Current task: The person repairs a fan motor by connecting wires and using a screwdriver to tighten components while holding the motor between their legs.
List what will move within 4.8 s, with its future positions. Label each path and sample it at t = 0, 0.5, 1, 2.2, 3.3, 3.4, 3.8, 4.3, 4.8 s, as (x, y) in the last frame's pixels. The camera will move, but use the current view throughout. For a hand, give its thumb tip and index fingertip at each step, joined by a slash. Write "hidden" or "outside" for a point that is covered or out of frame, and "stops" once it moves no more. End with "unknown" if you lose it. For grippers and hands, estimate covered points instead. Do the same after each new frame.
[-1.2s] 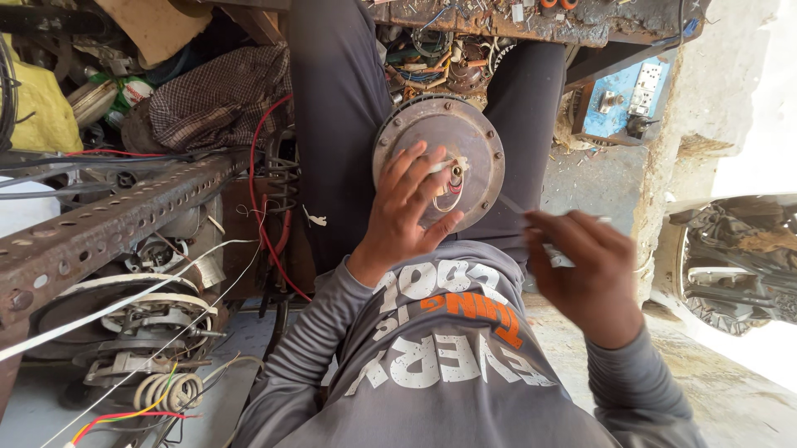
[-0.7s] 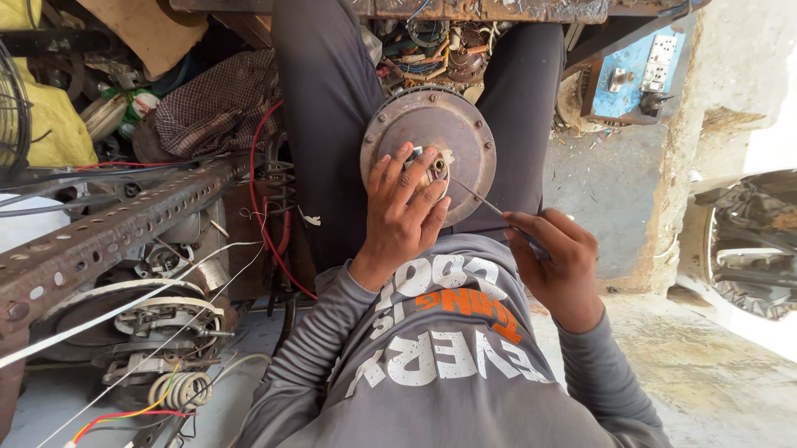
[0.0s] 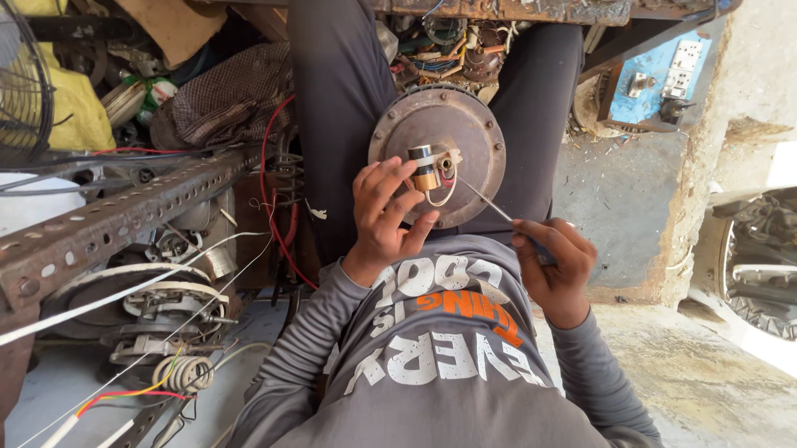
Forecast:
round fan motor with capacitor: (436, 154) (436, 158) (431, 161) (433, 152) (434, 127) (434, 127) (433, 147) (427, 157) (428, 157)
blue-handled screwdriver: (512, 221) (534, 222) (541, 162) (447, 134) hidden hidden outside stops
left hand: (437, 211)/(423, 191) (446, 205)/(422, 179) (458, 206)/(416, 152) (438, 200)/(394, 151) (299, 128)/(288, 113) (299, 127)/(291, 121) (361, 131)/(361, 98) (354, 144)/(367, 120) (342, 147)/(356, 123)
right hand: (521, 230)/(520, 219) (546, 228)/(545, 219) (563, 174)/(559, 165) (465, 156)/(467, 142) unknown

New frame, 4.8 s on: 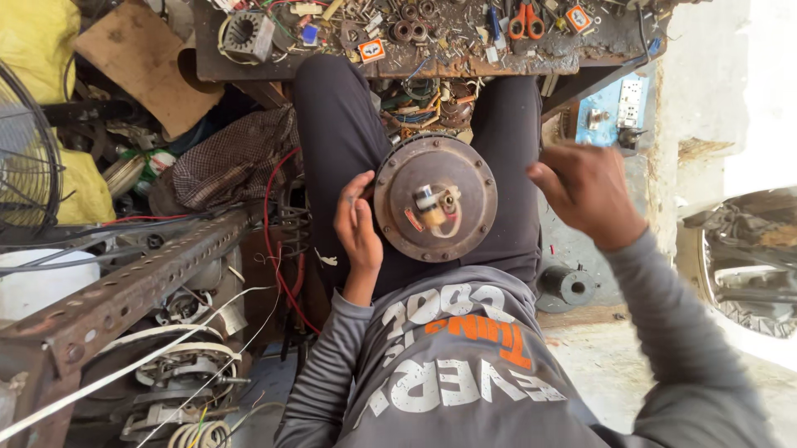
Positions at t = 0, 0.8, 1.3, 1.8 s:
round fan motor with capacitor: (435, 198) (436, 190) (459, 177) (466, 168)
left hand: (359, 199)/(368, 176) (402, 202)/(392, 185) (446, 192)/(435, 186) (450, 190)/(447, 181)
right hand: (525, 168)/(555, 184) (563, 257)/(571, 260) (537, 288)/(550, 283) (539, 278)/(552, 272)

